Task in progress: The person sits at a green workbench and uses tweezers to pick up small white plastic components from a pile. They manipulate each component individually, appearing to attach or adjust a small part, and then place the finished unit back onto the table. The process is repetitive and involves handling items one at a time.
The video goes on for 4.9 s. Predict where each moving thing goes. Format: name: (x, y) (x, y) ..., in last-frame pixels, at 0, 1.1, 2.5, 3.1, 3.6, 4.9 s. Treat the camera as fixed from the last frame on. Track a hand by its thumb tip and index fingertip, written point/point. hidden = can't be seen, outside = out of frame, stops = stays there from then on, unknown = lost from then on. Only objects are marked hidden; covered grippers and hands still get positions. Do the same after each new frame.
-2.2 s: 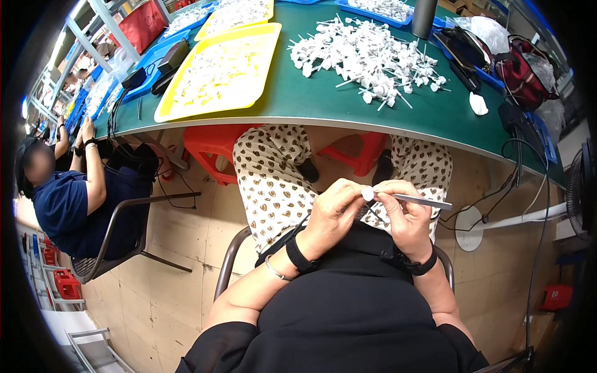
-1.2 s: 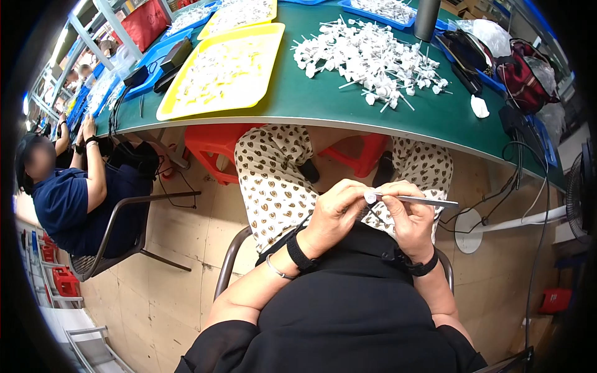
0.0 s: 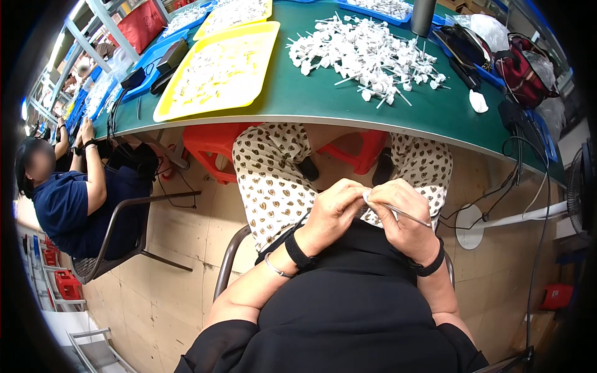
metal tweezers: (405, 214) (418, 194) (418, 193) (418, 194) (418, 195) (428, 196)
right hand: (372, 202)/(373, 194) (379, 192)/(377, 187) (380, 191)/(378, 186) (381, 190)/(379, 186) (381, 191)/(378, 187) (394, 192)/(395, 182)

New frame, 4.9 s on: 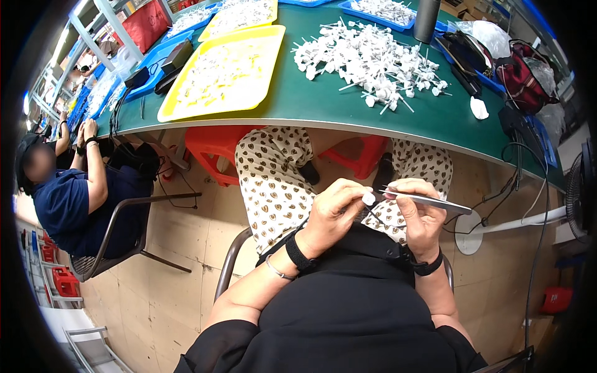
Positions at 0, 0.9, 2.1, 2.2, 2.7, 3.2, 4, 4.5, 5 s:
metal tweezers: (428, 200) (429, 191) (431, 189) (429, 191) (422, 201) (422, 205) (421, 205) (422, 207) (421, 211)
white plastic stemmed component: hidden hidden (364, 142) (370, 170) (373, 192) stops
left hand: (365, 199)/(368, 190) (239, 94)/(231, 84) (360, 150)/(363, 138) (366, 178)/(369, 167) (368, 198)/(372, 191) stops
right hand: (395, 197)/(397, 187) (401, 188)/(400, 181) (409, 185)/(404, 178) (406, 189)/(401, 179) (387, 196)/(386, 188) (385, 196)/(386, 190) (386, 194)/(386, 190) (386, 196)/(386, 191) (384, 199)/(384, 196)

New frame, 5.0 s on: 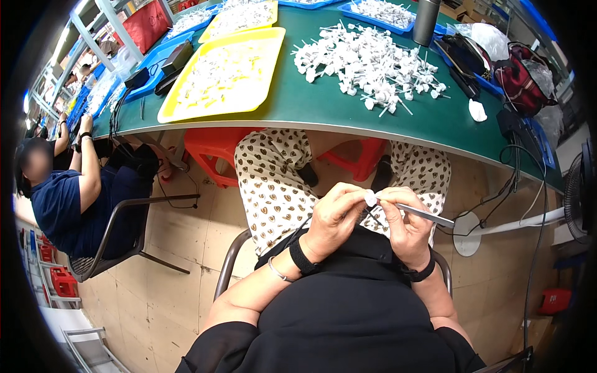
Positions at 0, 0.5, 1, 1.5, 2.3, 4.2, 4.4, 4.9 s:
metal tweezers: (419, 213) (422, 209) (422, 205) (421, 195) (417, 214) (420, 210) (417, 212) (424, 198)
right hand: (382, 201)/(383, 198) (385, 201)/(385, 194) (385, 199)/(384, 193) (391, 193)/(386, 188) (380, 200)/(381, 195) (381, 202)/(382, 196) (378, 203)/(380, 197) (393, 200)/(392, 189)

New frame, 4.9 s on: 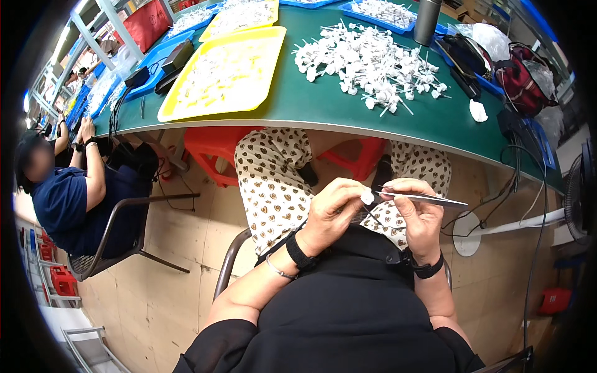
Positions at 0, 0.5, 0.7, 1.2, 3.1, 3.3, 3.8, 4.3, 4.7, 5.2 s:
white plastic stemmed component: (368, 198) (370, 197) (366, 192) (304, 131) hidden hidden hidden hidden hidden hidden
white plastic stemmed component: hidden hidden hidden hidden (368, 182) (369, 190) (370, 192) (371, 193) (371, 194) (370, 199)
left hand: (363, 201)/(367, 192) (363, 198)/(366, 189) (362, 198)/(365, 190) (305, 136)/(303, 129) (368, 192)/(369, 183) (366, 197)/(370, 187) (365, 198)/(371, 188) stops
right hand: (393, 200)/(392, 189) (390, 195)/(386, 185) (392, 193)/(388, 184) (399, 189)/(394, 182) (396, 188)/(395, 175) (383, 196)/(384, 182) (381, 196)/(382, 189) (382, 197)/(383, 188) (382, 196)/(382, 190) (381, 198)/(380, 194)

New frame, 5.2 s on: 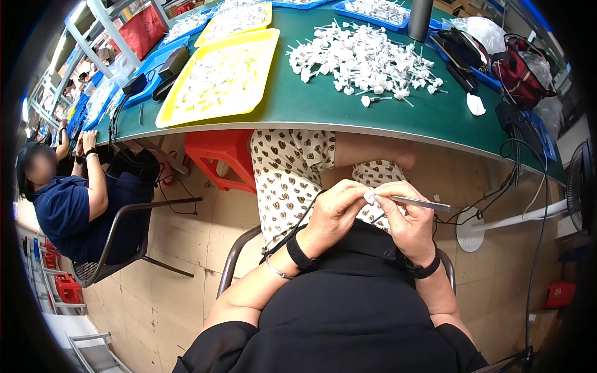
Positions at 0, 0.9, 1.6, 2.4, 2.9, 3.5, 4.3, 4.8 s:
metal tweezers: (416, 202) (417, 199) (418, 200) (418, 202) (418, 204) (418, 203) (430, 185) (425, 182)
white plastic stemmed component: (369, 197) (371, 192) (371, 193) (372, 193) (371, 193) (371, 195) (346, 169) hidden
left hand: (366, 199)/(370, 190) (366, 197)/(370, 189) (368, 198)/(371, 190) (367, 199)/(372, 190) (368, 199)/(372, 189) (367, 201)/(372, 189) (338, 169)/(343, 163) (307, 86)/(316, 69)
right hand: (380, 195)/(379, 191) (380, 195)/(379, 189) (381, 194)/(380, 190) (378, 197)/(380, 189) (379, 197)/(379, 190) (377, 197)/(378, 192) (401, 183)/(402, 173) (396, 182)/(397, 174)

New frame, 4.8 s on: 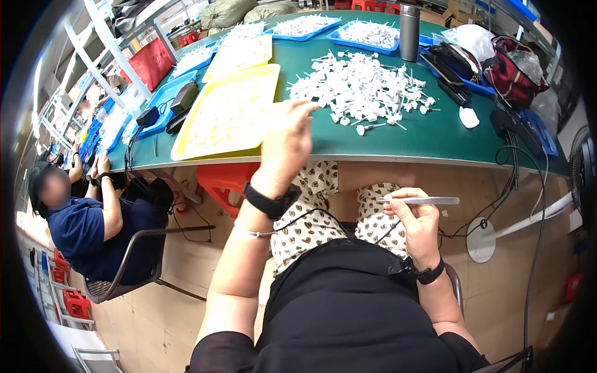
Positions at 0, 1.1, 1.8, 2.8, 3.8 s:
metal tweezers: (420, 200) (417, 207) (418, 219) stops
white plastic stemmed component: (361, 130) (371, 207) (372, 213) (373, 217) (374, 218)
left hand: (306, 121)/(313, 105) (374, 215)/(373, 201) (374, 218)/(373, 210) (375, 221)/(375, 214) (375, 220)/(375, 215)
right hand: (392, 203)/(393, 195) (392, 208)/(391, 199) (382, 214)/(383, 208) stops

